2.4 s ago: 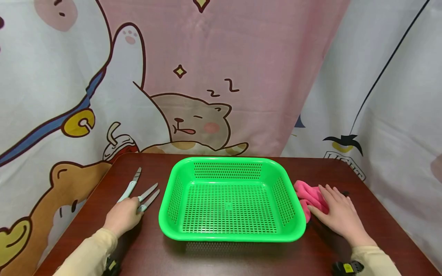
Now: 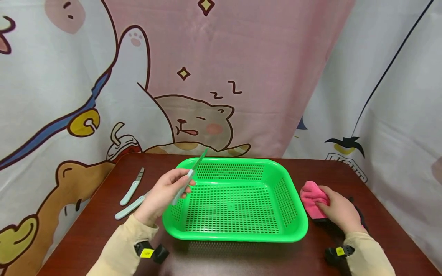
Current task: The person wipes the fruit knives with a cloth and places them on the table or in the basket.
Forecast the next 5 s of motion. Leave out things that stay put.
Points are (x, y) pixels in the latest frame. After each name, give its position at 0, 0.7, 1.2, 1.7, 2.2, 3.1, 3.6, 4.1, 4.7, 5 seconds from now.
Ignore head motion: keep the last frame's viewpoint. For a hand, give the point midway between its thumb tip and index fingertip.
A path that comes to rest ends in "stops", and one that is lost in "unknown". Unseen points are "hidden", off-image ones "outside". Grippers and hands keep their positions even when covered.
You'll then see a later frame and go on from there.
fruit knife with pale mint handle: (191, 173) (201, 173) (213, 169) (217, 175) (222, 174) (220, 171) (220, 172) (219, 177) stops
pink cloth with black trim: (314, 200) (329, 164) (265, 163) (233, 171) (242, 161) (265, 149) (254, 160) (237, 174) (240, 169) (246, 163)
left hand: (197, 177) (206, 174) (218, 170) (227, 171) (229, 174) (225, 173) (226, 173) (228, 174) stops
right hand: (323, 197) (340, 161) (277, 160) (245, 166) (251, 157) (277, 144) (266, 154) (249, 167) (250, 163) (257, 158)

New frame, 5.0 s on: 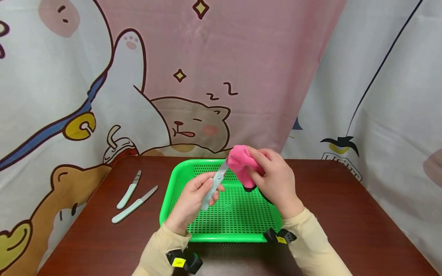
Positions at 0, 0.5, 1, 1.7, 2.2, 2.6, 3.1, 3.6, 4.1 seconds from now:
fruit knife with pale mint handle: (219, 177) (218, 177) (216, 176) (214, 185) (220, 178) (220, 179) (218, 177) (211, 173) (208, 169)
pink cloth with black trim: (242, 163) (251, 159) (251, 162) (230, 178) (239, 167) (252, 159) (262, 161) (264, 165) (263, 168)
left hand: (224, 178) (223, 177) (221, 176) (224, 178) (225, 179) (225, 180) (223, 178) (217, 175) (211, 171)
right hand: (253, 158) (263, 153) (263, 158) (241, 172) (251, 161) (263, 155) (273, 156) (276, 161) (274, 163)

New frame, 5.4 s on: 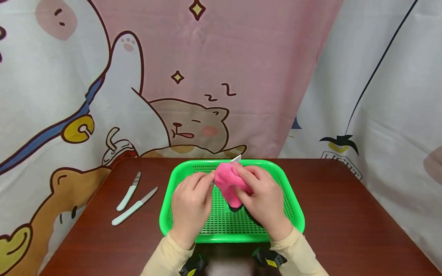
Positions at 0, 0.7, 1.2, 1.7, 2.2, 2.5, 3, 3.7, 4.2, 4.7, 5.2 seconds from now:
pink cloth with black trim: (229, 181) (251, 167) (262, 164) (249, 171) (226, 184) (233, 176) (248, 168) (252, 170) (225, 185) (232, 177) (245, 172)
right hand: (241, 175) (263, 163) (275, 160) (262, 166) (236, 177) (245, 170) (261, 163) (264, 165) (236, 179) (245, 172) (258, 166)

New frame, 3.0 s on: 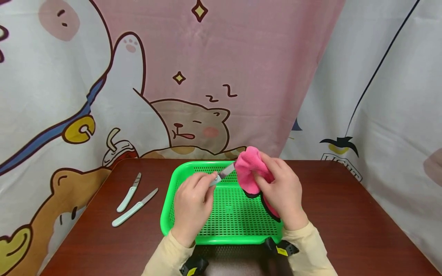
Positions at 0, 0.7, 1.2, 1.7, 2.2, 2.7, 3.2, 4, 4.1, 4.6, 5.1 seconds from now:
fruit knife with pale mint handle: (217, 179) (213, 177) (210, 179) (215, 181) (218, 180) (215, 180) (216, 180) (227, 173) (228, 176) (223, 187) (223, 188)
pink cloth with black trim: (250, 169) (254, 171) (227, 186) (234, 178) (247, 173) (276, 170) (301, 168) (306, 171) stops
left hand: (221, 179) (216, 177) (216, 177) (220, 179) (221, 180) (220, 180) (221, 181) (232, 176) (232, 178) (226, 189) (226, 189)
right hand: (263, 164) (266, 166) (238, 180) (246, 172) (260, 167) (290, 163) (317, 162) (321, 166) stops

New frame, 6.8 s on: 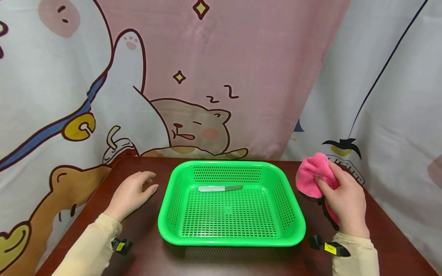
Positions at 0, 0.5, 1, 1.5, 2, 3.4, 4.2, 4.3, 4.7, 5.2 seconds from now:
fruit knife with pale mint handle: (135, 206) (135, 206) (137, 204) (138, 204) (140, 201) (173, 171) (205, 168) (207, 168) (208, 169) (208, 174)
pink cloth with black trim: (311, 175) (311, 175) (312, 175) (312, 175) (313, 175) (288, 165) (243, 170) (240, 171) (235, 171) (225, 173)
left hand: (161, 182) (149, 202) (144, 209) (140, 209) (139, 208) (179, 174) (212, 170) (214, 170) (216, 172) (218, 173)
right hand: (328, 170) (328, 170) (329, 171) (328, 171) (329, 170) (302, 159) (254, 164) (251, 165) (245, 164) (235, 164)

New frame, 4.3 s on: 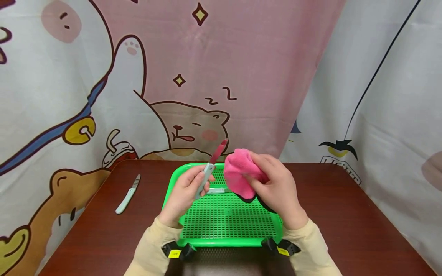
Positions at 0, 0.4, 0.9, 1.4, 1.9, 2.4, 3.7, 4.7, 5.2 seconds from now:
pink cloth with black trim: (240, 172) (235, 172) (226, 174) (229, 164) (239, 154) (252, 151) (226, 170) (247, 154) (246, 157)
right hand: (251, 166) (246, 165) (236, 166) (237, 158) (250, 147) (264, 143) (236, 163) (261, 148) (260, 151)

